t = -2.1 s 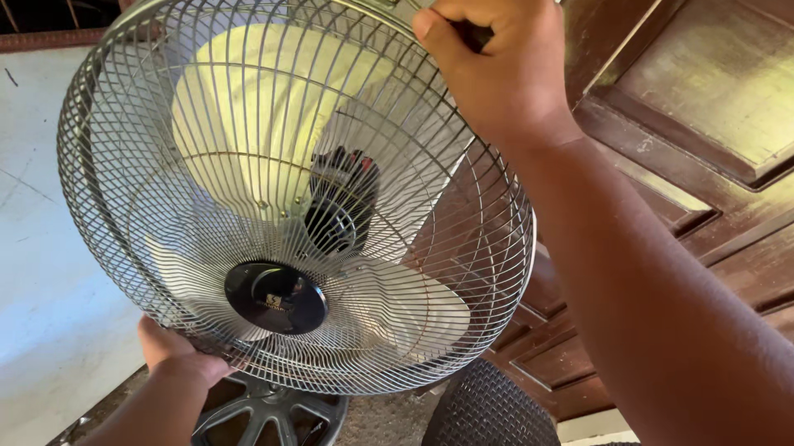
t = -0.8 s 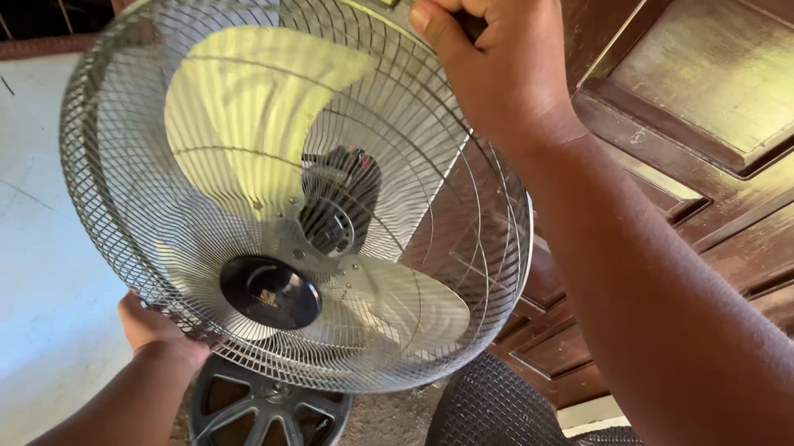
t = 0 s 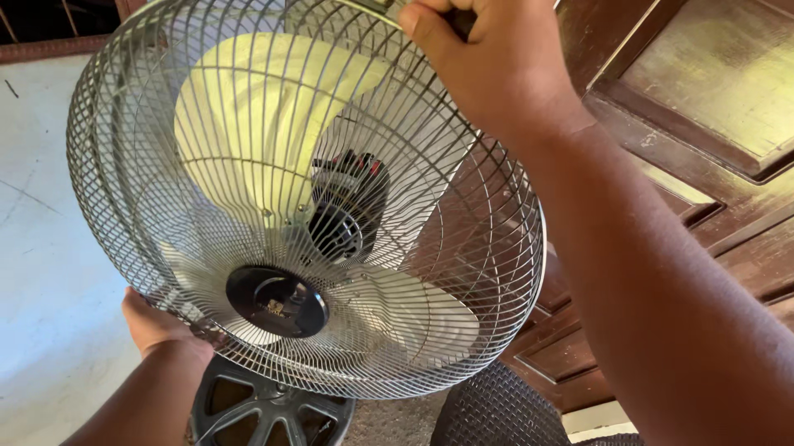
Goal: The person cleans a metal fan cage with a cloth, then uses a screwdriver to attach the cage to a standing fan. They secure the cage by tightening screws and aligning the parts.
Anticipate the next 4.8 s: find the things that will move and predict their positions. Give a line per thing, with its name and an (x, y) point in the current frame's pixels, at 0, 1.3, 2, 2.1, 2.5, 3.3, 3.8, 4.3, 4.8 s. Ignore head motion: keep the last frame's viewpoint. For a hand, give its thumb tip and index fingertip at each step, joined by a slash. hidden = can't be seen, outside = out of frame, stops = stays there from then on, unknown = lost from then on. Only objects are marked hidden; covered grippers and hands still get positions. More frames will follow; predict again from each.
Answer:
front wire fan cage: (300, 213) (297, 244) (215, 348) (228, 365) (298, 354) outside outside outside outside
metal cage clamp ring: (308, 188) (302, 206) (189, 326) (169, 381) (244, 371) outside outside outside outside
red-handled screwdriver: hidden hidden hidden hidden hidden hidden (554, 392) outside outside
left hand: (128, 290)/(163, 276) (143, 313)/(192, 297) (121, 357)/(159, 359) (126, 358)/(158, 362) (89, 384)/(88, 397) (332, 364)/(258, 344) (376, 427)/(346, 417) outside outside
right hand: (405, 13)/(427, 40) (410, 46)/(420, 36) (255, 201)/(277, 230) (192, 253)/(222, 283) (199, 227)/(227, 235) (274, 326)/(281, 307) outside/(453, 377) outside/(487, 430) outside

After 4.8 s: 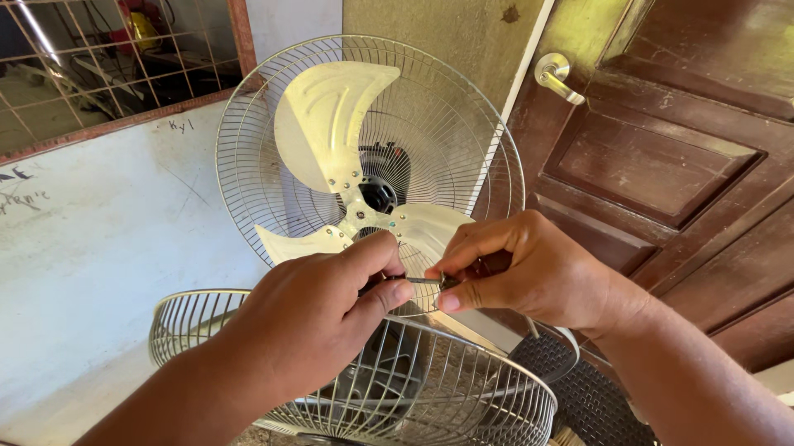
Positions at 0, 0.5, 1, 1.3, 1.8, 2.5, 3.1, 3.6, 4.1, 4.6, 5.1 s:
front wire fan cage: (366, 384) (349, 381) (347, 396) (353, 397) (361, 406) (345, 397) (342, 395) (360, 406) (361, 401) (361, 384) (361, 392)
metal cage clamp ring: (385, 347) (369, 351) (374, 362) (377, 364) (378, 371) (385, 367) (388, 364) (394, 367) (395, 368) (392, 358) (396, 360)
red-handled screwdriver: (499, 273) (492, 289) (484, 301) (481, 306) (469, 319) (478, 311) (478, 301) (472, 310) (471, 308) (472, 296) (487, 300)
left hand: (405, 294)/(385, 285) (410, 310)/(392, 299) (395, 318)/(376, 314) (409, 328)/(391, 323) (417, 337)/(399, 321) (374, 306)/(380, 307) (391, 317)/(385, 300) (389, 340)/(390, 314) (376, 316)/(382, 305) (385, 312)/(388, 299) (399, 307)/(394, 302)
right hand: (443, 304)/(433, 281) (440, 320)/(426, 297) (431, 333)/(421, 307) (427, 339)/(417, 314) (427, 337)/(425, 327) (422, 328)/(422, 300) (426, 320)/(429, 304) (420, 331)/(420, 320) (422, 326)/(425, 317) (427, 311)/(424, 299) (436, 321)/(431, 299)

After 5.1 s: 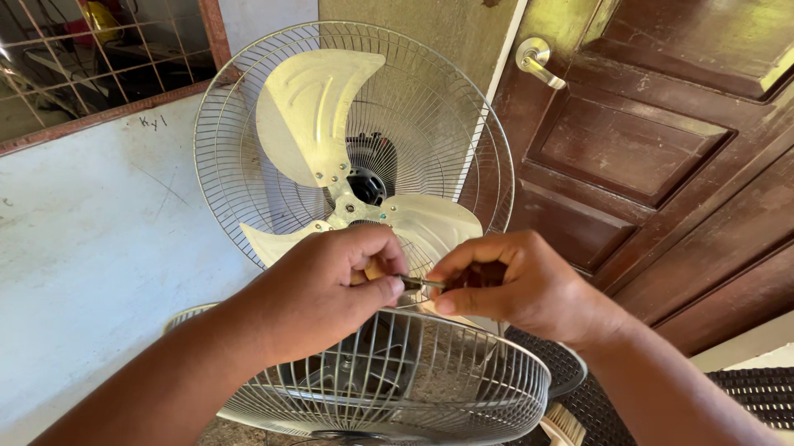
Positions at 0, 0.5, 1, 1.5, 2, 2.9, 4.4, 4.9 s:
front wire fan cage: (372, 378) (364, 371) (366, 380) (366, 379) (356, 385) (441, 435) (400, 433) (395, 427)
metal cage clamp ring: (403, 344) (402, 346) (412, 351) (406, 350) (400, 355) (468, 384) (437, 389) (430, 386)
red-handled screwdriver: (489, 280) (495, 285) (498, 284) (496, 287) (475, 294) (530, 302) (504, 319) (512, 317)
left hand: (404, 291)/(398, 287) (399, 295)/(390, 293) (399, 302)/(390, 303) (398, 306)/(387, 307) (394, 301)/(383, 305) (462, 341)/(439, 336) (422, 362)/(409, 344) (425, 356)/(409, 349)
right hand: (440, 303)/(432, 283) (447, 309)/(443, 291) (451, 306)/(443, 286) (446, 315)/(438, 294) (428, 312)/(423, 293) (494, 334)/(486, 313) (466, 353)/(455, 330) (471, 349)/(462, 326)

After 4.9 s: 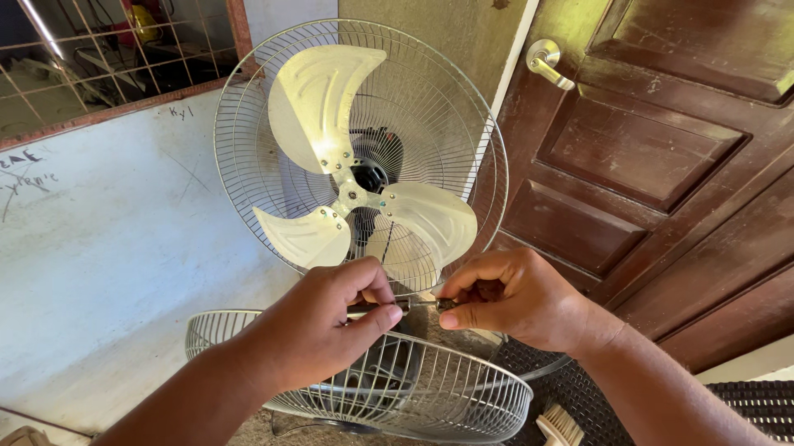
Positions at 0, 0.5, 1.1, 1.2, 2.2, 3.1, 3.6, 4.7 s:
front wire fan cage: (366, 382) (360, 380) (364, 381) (364, 381) (362, 377) (360, 368) (366, 378) (345, 386)
red-handled screwdriver: (486, 294) (484, 291) (483, 292) (483, 292) (487, 293) (482, 294) (483, 296) (456, 276)
left hand: (398, 321)/(385, 315) (396, 317)/(385, 313) (400, 315)/(386, 310) (403, 312)/(387, 309) (399, 312)/(388, 306) (398, 305)/(387, 303) (401, 310)/(387, 307) (391, 314)/(418, 280)
right hand: (445, 320)/(440, 301) (445, 320)/(438, 299) (444, 320)/(439, 302) (444, 320)/(439, 304) (446, 317)/(442, 302) (439, 319)/(437, 301) (441, 323)/(441, 306) (412, 332)/(424, 274)

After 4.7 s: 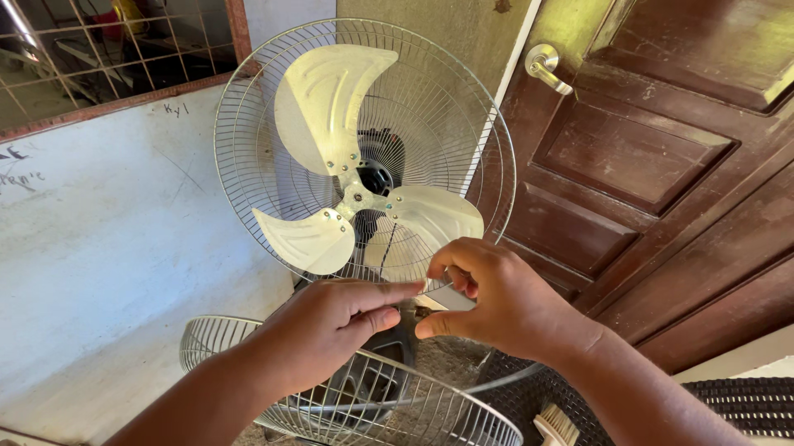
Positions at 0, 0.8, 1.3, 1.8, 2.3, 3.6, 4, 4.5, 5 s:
front wire fan cage: (354, 396) (312, 399) (344, 440) (485, 435) (586, 391) (553, 369) (546, 373) (541, 366) (541, 366)
metal cage clamp ring: (397, 357) (363, 355) (362, 367) (356, 348) (429, 358) (457, 372) (452, 380) (453, 382) (440, 401)
red-handled screwdriver: (464, 282) (401, 378) (506, 408) outside (651, 330) outside outside (556, 409) (544, 401)
left hand: (399, 322)/(425, 286) (362, 317)/(376, 302) (364, 294)/(378, 285) (344, 309)/(352, 302) (401, 292)/(399, 285) (442, 328)/(438, 319) (440, 335)/(435, 324) (437, 340)/(432, 329) (427, 350)/(422, 339)
right hand: (421, 339)/(431, 280) (384, 399)/(398, 388) outside (506, 440)/(523, 445) (630, 345)/(645, 350) outside outside (530, 428)/(511, 414) (493, 401)/(486, 394)

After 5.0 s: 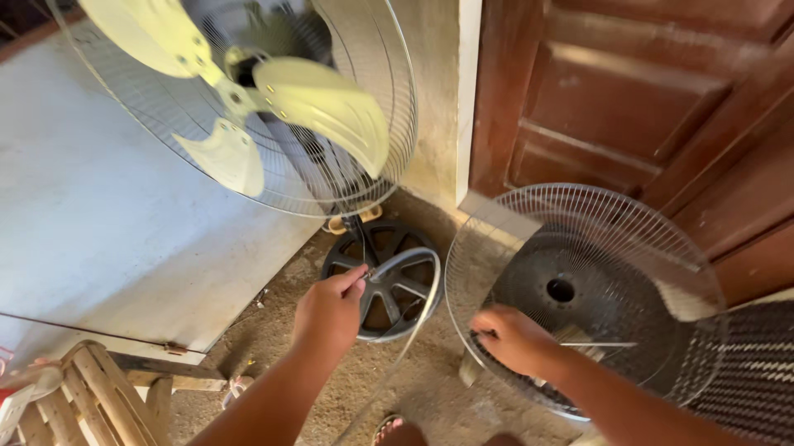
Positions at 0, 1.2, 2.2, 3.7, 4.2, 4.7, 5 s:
metal cage clamp ring: (378, 341) outside outside outside outside outside outside
red-handled screwdriver: (558, 343) outside stops
left hand: (362, 281)/(366, 267) outside outside outside outside outside outside
right hand: (479, 339)/(476, 330) outside (68, 285)/(81, 226) (69, 281)/(105, 250) (3, 247)/(35, 225) outside outside

